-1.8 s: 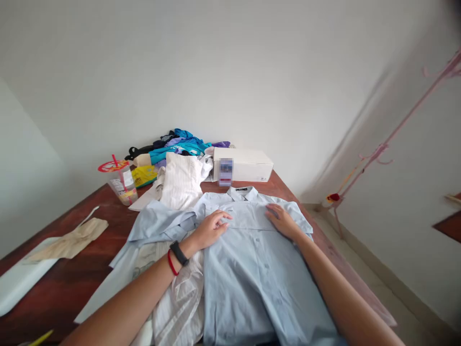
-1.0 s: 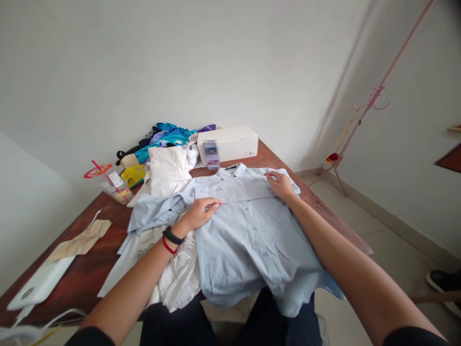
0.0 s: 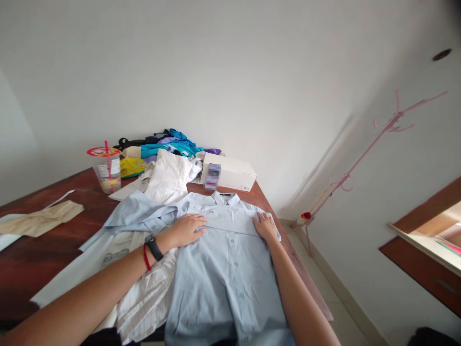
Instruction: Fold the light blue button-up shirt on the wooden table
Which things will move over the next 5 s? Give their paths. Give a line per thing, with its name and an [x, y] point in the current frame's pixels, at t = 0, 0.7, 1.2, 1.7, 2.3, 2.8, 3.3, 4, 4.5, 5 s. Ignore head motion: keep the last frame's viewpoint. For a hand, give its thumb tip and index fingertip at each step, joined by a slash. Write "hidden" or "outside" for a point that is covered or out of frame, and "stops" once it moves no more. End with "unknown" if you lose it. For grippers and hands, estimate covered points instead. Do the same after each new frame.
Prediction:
light blue button-up shirt: [227, 264] [227, 264] [227, 264] [227, 264] [227, 264] [228, 266] [233, 268] [237, 275] [233, 269] [221, 272]
left hand: [205, 230]/[209, 224] [205, 228]/[204, 217] [205, 226]/[203, 215] [205, 229]/[207, 214] [203, 219]/[210, 205] [177, 201]/[181, 199] [203, 233]/[217, 224] [202, 232]/[213, 224] [190, 225]/[208, 215] [176, 201]/[171, 209]
right hand: [254, 218]/[259, 213] [255, 217]/[261, 213] [255, 218]/[261, 214] [257, 219]/[261, 214] [249, 215]/[246, 217] [249, 216]/[246, 220] stops

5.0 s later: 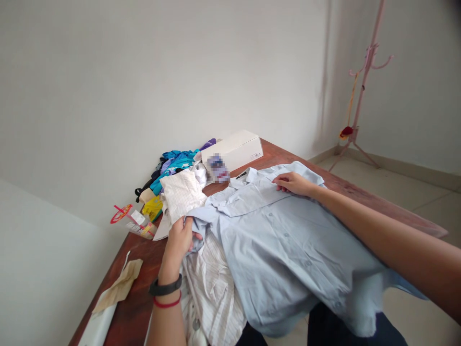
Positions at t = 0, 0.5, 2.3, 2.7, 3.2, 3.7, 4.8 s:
left hand: [195, 216]/[196, 225] [208, 212]/[204, 212] [159, 222]/[126, 224] [243, 238]/[253, 228] [229, 221]/[236, 234] [215, 216]/[191, 202] [260, 258]/[264, 249]
right hand: [273, 182]/[275, 186] [272, 182]/[275, 186] [274, 184]/[274, 186] [274, 184]/[274, 186] [273, 185]/[273, 186] [273, 185]/[274, 187] [261, 197]/[257, 197]

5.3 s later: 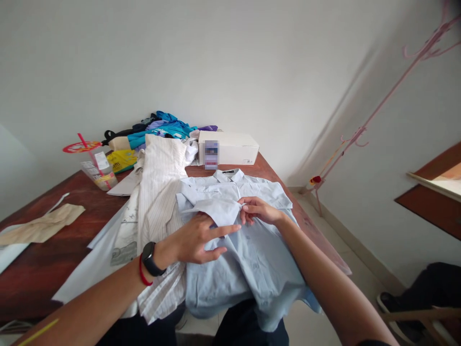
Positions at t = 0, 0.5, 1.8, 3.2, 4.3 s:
light blue button-up shirt: [241, 245] [241, 245] [242, 245] [251, 247] [246, 244]
left hand: [223, 251]/[238, 228] [212, 211]/[212, 187] [225, 261]/[232, 261] [188, 204]/[195, 198] [181, 185]/[180, 184]
right hand: [242, 207]/[238, 211] [250, 206]/[248, 211] [241, 213]/[228, 206] [292, 180]/[286, 193] [285, 178]/[288, 174]

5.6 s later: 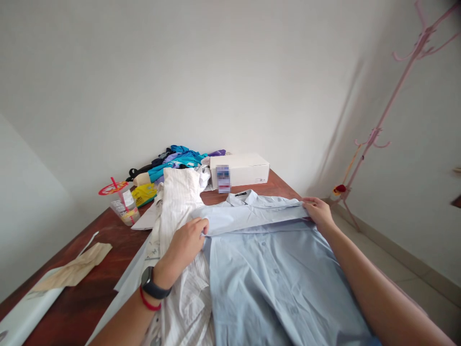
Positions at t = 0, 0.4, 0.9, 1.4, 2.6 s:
left hand: [195, 237]/[203, 236] [202, 237]/[205, 237] [199, 237]/[209, 237] [213, 233]/[204, 241] [198, 214]/[200, 214]

